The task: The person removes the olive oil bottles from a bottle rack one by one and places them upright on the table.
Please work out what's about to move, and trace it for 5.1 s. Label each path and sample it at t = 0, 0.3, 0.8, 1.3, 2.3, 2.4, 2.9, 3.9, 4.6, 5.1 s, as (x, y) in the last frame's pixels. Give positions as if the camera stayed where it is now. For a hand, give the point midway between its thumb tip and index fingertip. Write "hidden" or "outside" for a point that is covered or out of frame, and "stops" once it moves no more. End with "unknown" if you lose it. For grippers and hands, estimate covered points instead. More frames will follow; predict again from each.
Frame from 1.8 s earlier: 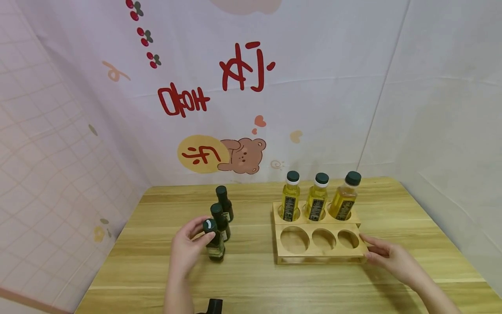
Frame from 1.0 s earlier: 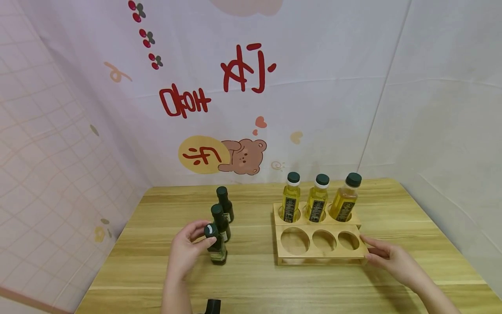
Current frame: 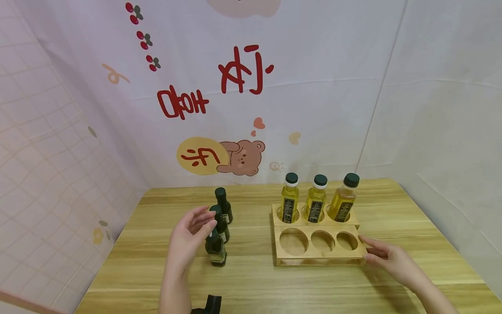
yellow olive oil bottle with white collar: (289, 199) (289, 199) (289, 199) (289, 199) (289, 199) (290, 199) (290, 199) (274, 188) (255, 196) (255, 199)
left hand: (212, 215) (228, 207) (252, 198) (279, 192) (295, 178) (295, 178) (295, 180) (274, 166) (256, 173) (257, 176)

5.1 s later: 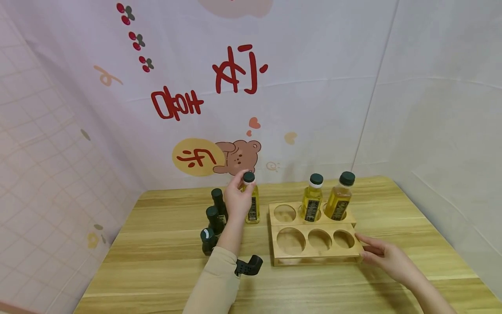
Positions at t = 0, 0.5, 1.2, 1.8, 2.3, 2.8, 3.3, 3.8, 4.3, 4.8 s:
left hand: (253, 176) (252, 177) (250, 175) (248, 172) (265, 180) (282, 190) (297, 187) (312, 180) (317, 178) (320, 179)

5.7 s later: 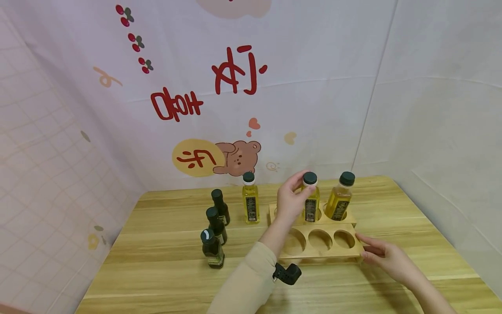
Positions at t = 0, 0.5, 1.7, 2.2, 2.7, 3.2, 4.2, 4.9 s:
yellow olive oil bottle with white collar: (311, 198) (304, 194) (260, 207) (254, 215) (251, 219) stops
left hand: (315, 179) (304, 173) (259, 185) (254, 192) (252, 196) (252, 198) (252, 195) (268, 185)

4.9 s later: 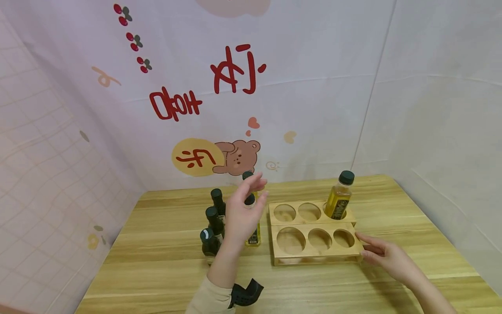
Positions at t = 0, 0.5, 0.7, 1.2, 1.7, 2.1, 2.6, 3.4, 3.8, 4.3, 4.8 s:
amber olive oil bottle with wide green cap: (339, 196) (339, 196) (339, 196) (339, 196) (339, 196) (342, 197) (342, 198) (335, 190) (333, 199) (327, 214) (312, 225)
left hand: (267, 184) (307, 189) (321, 192) (342, 187) (351, 174) (350, 174) (350, 180) (341, 164) (340, 174) (334, 190) (316, 202)

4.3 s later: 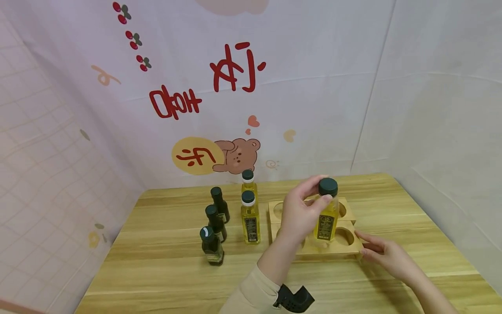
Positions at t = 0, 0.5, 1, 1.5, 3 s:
amber olive oil bottle with wide green cap: (326, 212) (311, 223) (275, 226) (254, 231) (250, 243)
left hand: (333, 188) (315, 200) (272, 202) (250, 210) (249, 223)

